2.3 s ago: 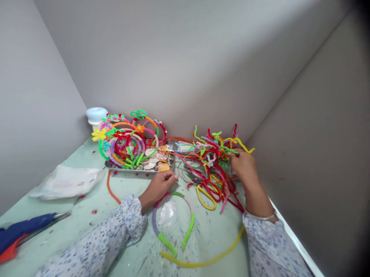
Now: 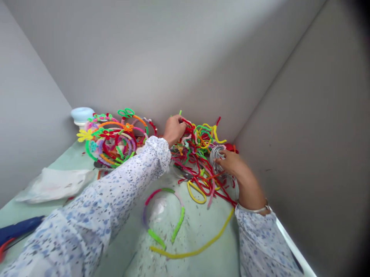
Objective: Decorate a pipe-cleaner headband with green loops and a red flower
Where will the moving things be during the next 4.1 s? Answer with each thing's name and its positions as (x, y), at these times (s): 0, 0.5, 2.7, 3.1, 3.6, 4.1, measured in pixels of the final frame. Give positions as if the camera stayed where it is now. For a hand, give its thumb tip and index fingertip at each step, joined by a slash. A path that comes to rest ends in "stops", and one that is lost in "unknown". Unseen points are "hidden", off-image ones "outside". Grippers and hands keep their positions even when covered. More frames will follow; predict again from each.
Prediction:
tangled bunch of multicolored pipe cleaners: (199, 142) (190, 140) (182, 138) (184, 139) (190, 143) (196, 146)
bundle of gray wire headbands: (217, 158) (234, 152) (215, 158) (216, 161) hidden hidden
left hand: (186, 124)/(188, 124) (172, 126)/(173, 125) (159, 124)/(157, 122) (162, 125)/(161, 125) (171, 127)/(172, 128) (177, 138)/(181, 138)
right hand: (214, 158)/(217, 153) (228, 153)/(235, 145) (214, 151)/(212, 150) (226, 142)/(226, 138) (202, 152)/(199, 151) (217, 144)/(215, 142)

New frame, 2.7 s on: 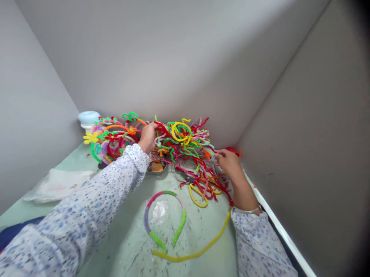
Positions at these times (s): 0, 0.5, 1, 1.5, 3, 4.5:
tangled bunch of multicolored pipe cleaners: (182, 141) (184, 142) (190, 146) (197, 149) (202, 152) (195, 151)
orange pipe cleaner: hidden hidden hidden hidden (255, 125) (166, 105)
left hand: (160, 127)/(158, 125) (163, 128)/(162, 127) (172, 130)/(172, 130) (177, 141)/(181, 141) (187, 147)/(187, 143) (177, 133)/(177, 142)
right hand: (216, 154)/(214, 153) (227, 144)/(228, 141) (203, 155)/(200, 153) (219, 146)/(216, 145) (252, 131)/(250, 125) (206, 139)/(211, 127)

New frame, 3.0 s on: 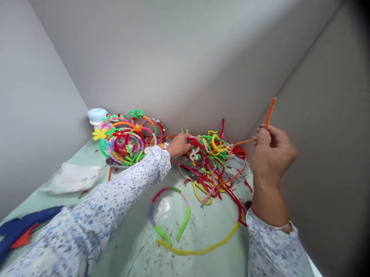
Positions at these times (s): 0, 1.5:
orange pipe cleaner: (267, 125) (174, 104)
left hand: (193, 146)/(193, 142) (184, 132)/(184, 141)
right hand: (264, 132)/(260, 125) (214, 139)/(219, 126)

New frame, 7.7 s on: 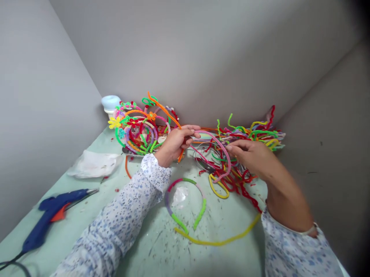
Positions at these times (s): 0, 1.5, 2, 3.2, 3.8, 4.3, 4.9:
orange pipe cleaner: (169, 116) (175, 117) (160, 117) (211, 114) (220, 118) (216, 140) (217, 136)
pink pipe cleaner: (219, 143) (206, 126) (189, 108) (218, 133) (217, 134) (214, 134) (211, 131)
left hand: (196, 134)/(200, 129) (204, 132)/(201, 136) (191, 121)/(193, 125) (212, 145)/(203, 150) (210, 146)/(202, 151) (207, 146)/(203, 152) (202, 143)/(202, 144)
right hand: (228, 148)/(224, 151) (220, 161)/(224, 164) (227, 151)/(228, 157) (220, 151)/(216, 148) (222, 155)/(222, 160) (229, 158)/(228, 163) (239, 171)/(243, 174)

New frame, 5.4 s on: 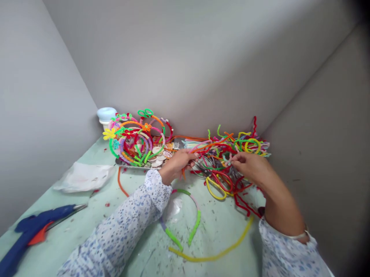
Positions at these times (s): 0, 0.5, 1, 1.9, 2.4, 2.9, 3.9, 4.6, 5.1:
orange pipe cleaner: (210, 145) (210, 144) (217, 144) (212, 136) (211, 141) (209, 138) hidden hidden hidden
pink pipe cleaner: (202, 144) (204, 143) (209, 152) (204, 140) (203, 141) (202, 139) (210, 138) (213, 144) (213, 144)
red pipe cleaner: hidden hidden hidden (242, 179) (254, 175) (270, 171) (220, 142) (204, 142) (197, 152)
left hand: (199, 156)/(197, 157) (198, 154)/(198, 157) (213, 164)/(216, 165) (202, 156)/(203, 158) (200, 157)/(198, 161) (198, 155)/(194, 159) (203, 162)/(202, 167) (199, 153)/(196, 146) (181, 154)/(180, 147)
right hand: (233, 161)/(232, 164) (231, 154)/(231, 152) (217, 154)/(214, 152) (234, 168)/(234, 174) (244, 161)/(247, 163) (258, 149)/(257, 147) (210, 161)/(204, 156) (210, 152)/(209, 149) (209, 153)/(206, 148)

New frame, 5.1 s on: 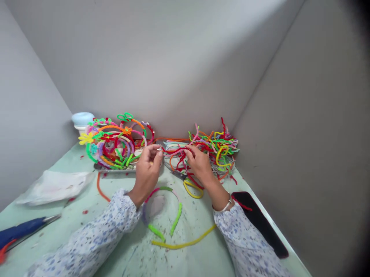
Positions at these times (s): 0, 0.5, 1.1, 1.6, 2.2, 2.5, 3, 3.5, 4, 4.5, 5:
red pipe cleaner: (176, 151) (177, 169) (179, 167) (173, 170) (168, 174) (163, 165) (181, 161) (182, 169) (183, 169) (184, 167) (182, 166)
left hand: (161, 153)/(160, 147) (162, 175)/(165, 173) (161, 173)/(163, 174) (161, 175)/(163, 177) (152, 168)/(154, 175) (135, 161)/(135, 167) (170, 178)/(173, 183) (176, 188)/(177, 193) (176, 185)/(177, 191) (179, 189)/(176, 194) (177, 187)/(178, 193)
right hand: (187, 151)/(185, 147) (192, 166)/(187, 163) (194, 165)/(193, 163) (177, 179)/(174, 170) (177, 179)/(174, 176) (184, 173)/(182, 170) (181, 175)/(177, 173) (180, 174)/(182, 181) (181, 173)/(183, 180) (181, 173)/(184, 182) (179, 176)/(180, 181)

